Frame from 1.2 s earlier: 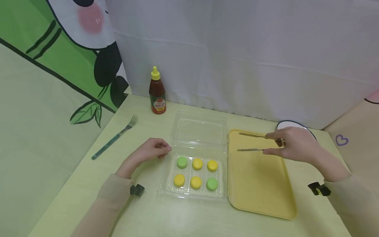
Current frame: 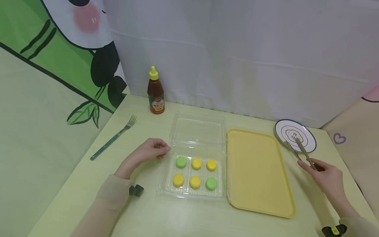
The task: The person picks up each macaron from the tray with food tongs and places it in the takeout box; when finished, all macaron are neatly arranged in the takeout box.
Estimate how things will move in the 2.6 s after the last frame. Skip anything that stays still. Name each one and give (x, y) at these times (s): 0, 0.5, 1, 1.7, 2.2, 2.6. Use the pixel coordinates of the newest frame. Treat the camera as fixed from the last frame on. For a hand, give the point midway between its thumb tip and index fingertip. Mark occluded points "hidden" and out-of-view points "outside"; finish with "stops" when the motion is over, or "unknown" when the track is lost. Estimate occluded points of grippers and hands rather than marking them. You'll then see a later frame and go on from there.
metal food tongs: (304, 157) (304, 168) (304, 176) (304, 176) (304, 177) (307, 181)
right hand: (299, 161) (299, 172) (298, 176) (298, 176) (299, 176) (299, 164)

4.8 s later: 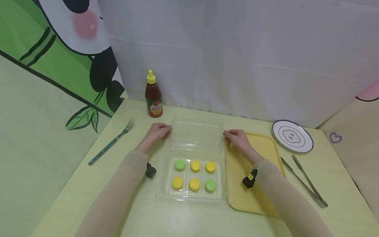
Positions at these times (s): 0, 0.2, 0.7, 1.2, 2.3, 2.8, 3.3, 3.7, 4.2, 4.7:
clear plastic hinged takeout box: (194, 159) (194, 159) (194, 158) (195, 154) (195, 160) (195, 168) (194, 171) stops
left hand: (166, 128) (166, 128) (166, 125) (165, 120) (159, 128) (156, 144) (156, 159) (156, 169) (155, 177) (154, 179)
right hand: (219, 133) (218, 133) (220, 129) (224, 124) (230, 135) (230, 152) (229, 168) (227, 177) (226, 182) (226, 184)

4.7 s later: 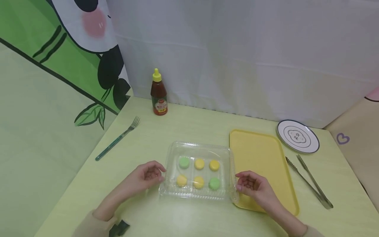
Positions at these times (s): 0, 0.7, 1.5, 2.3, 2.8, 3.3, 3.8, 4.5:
left hand: (159, 175) (160, 180) (161, 181) (159, 187) (160, 194) stops
right hand: (230, 182) (230, 186) (230, 187) (229, 194) (228, 198) stops

